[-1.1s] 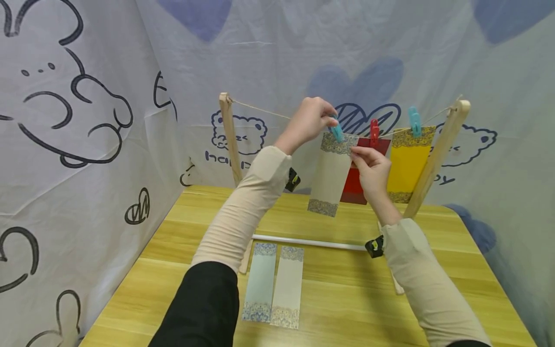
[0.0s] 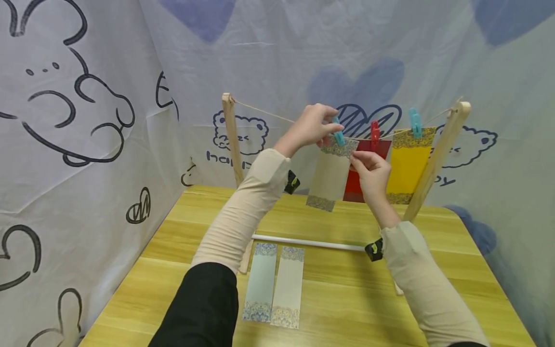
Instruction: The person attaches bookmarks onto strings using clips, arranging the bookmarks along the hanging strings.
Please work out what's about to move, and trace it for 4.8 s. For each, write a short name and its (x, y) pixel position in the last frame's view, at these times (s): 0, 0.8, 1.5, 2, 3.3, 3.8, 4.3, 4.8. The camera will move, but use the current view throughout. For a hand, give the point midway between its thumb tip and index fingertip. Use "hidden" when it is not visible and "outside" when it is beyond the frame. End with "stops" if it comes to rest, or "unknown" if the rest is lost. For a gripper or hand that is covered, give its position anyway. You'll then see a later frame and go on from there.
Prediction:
left hand: (336, 122) (334, 118) (324, 130) (308, 148) (274, 184) (263, 199) (254, 212) (243, 227)
right hand: (346, 155) (346, 161) (349, 166) (349, 173) (343, 190) (338, 196) (330, 206) (323, 216)

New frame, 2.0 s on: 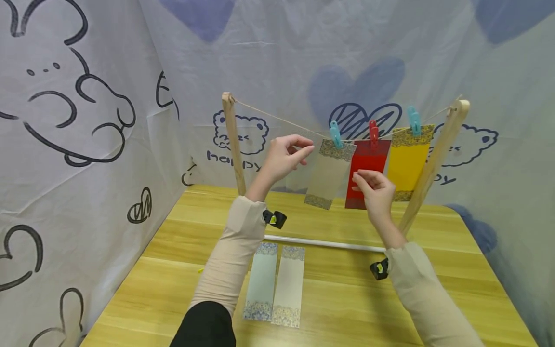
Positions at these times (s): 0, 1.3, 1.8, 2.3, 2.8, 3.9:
left hand: (310, 148) (276, 183) (265, 199) (256, 212) (245, 227) (222, 258)
right hand: (350, 173) (345, 189) (340, 196) (332, 206) (324, 216) (318, 229)

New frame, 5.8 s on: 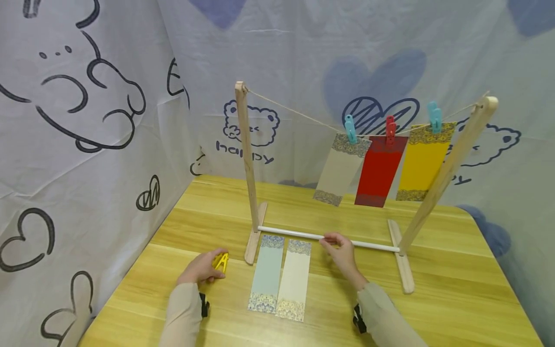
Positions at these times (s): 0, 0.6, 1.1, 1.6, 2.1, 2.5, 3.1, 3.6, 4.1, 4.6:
cream bookmark with patterned ends: (295, 279) (295, 279) (294, 278) (298, 280) (307, 285) (305, 287) (305, 280) (304, 278) (304, 272) (302, 263)
yellow plastic clothespin: (223, 262) (223, 264) (223, 265) (224, 262) (225, 258) (227, 257) (225, 254) (229, 252) (231, 250) (233, 246)
left hand: (228, 258) (229, 261) (230, 263) (231, 260) (231, 255) (228, 255) (226, 251) (229, 248) (230, 245) (230, 240)
right hand: (318, 235) (308, 246) (301, 249) (302, 251) (306, 254) (309, 254) (311, 250) (314, 245) (313, 237) (313, 229)

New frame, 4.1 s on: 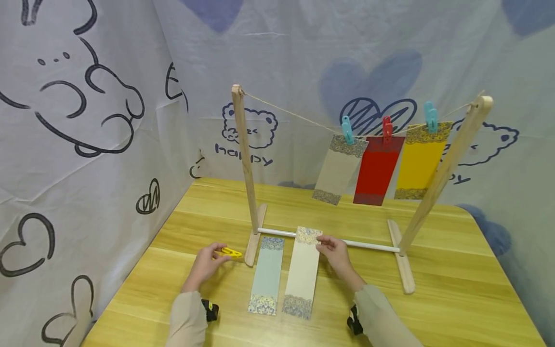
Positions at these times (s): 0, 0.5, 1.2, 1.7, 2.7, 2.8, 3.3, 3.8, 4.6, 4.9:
cream bookmark with patterned ends: (304, 273) (302, 264) (302, 250) (301, 237) (299, 211) (298, 208) (299, 198) (301, 189) (303, 178) (304, 174)
yellow plastic clothespin: (232, 253) (233, 248) (237, 240) (242, 232) (257, 206) (257, 204) (260, 197) (267, 183) (275, 160) (281, 149)
left hand: (230, 247) (230, 242) (235, 235) (238, 228) (251, 204) (253, 202) (255, 195) (262, 182) (270, 160) (276, 150)
right hand: (313, 238) (313, 230) (313, 220) (313, 208) (313, 189) (313, 187) (313, 178) (315, 169) (316, 159) (319, 154)

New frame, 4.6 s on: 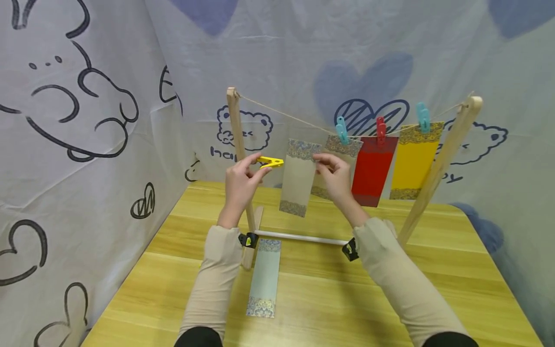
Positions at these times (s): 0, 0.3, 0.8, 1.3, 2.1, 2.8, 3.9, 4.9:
cream bookmark with patterned ends: (298, 179) (300, 175) (302, 172) (305, 169) (302, 167) (304, 167) stops
yellow plastic clothespin: (271, 162) (277, 151) (283, 138) (295, 121) (303, 110) (307, 115) (309, 121) (306, 124)
left hand: (266, 162) (271, 152) (278, 138) (288, 121) (299, 110) (300, 111) (304, 117) (304, 121)
right hand: (312, 160) (314, 156) (317, 152) (317, 149) stops

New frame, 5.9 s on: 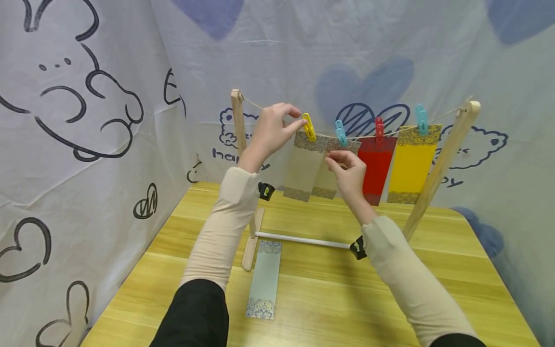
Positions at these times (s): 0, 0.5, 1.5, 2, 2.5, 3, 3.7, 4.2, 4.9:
left hand: (301, 122) (294, 135) (274, 157) (265, 165) (259, 176) (250, 186) (239, 205) (228, 221) (218, 241)
right hand: (324, 156) (325, 163) (319, 176) (315, 185) (308, 200) (305, 212) (293, 230) (283, 241) (280, 246)

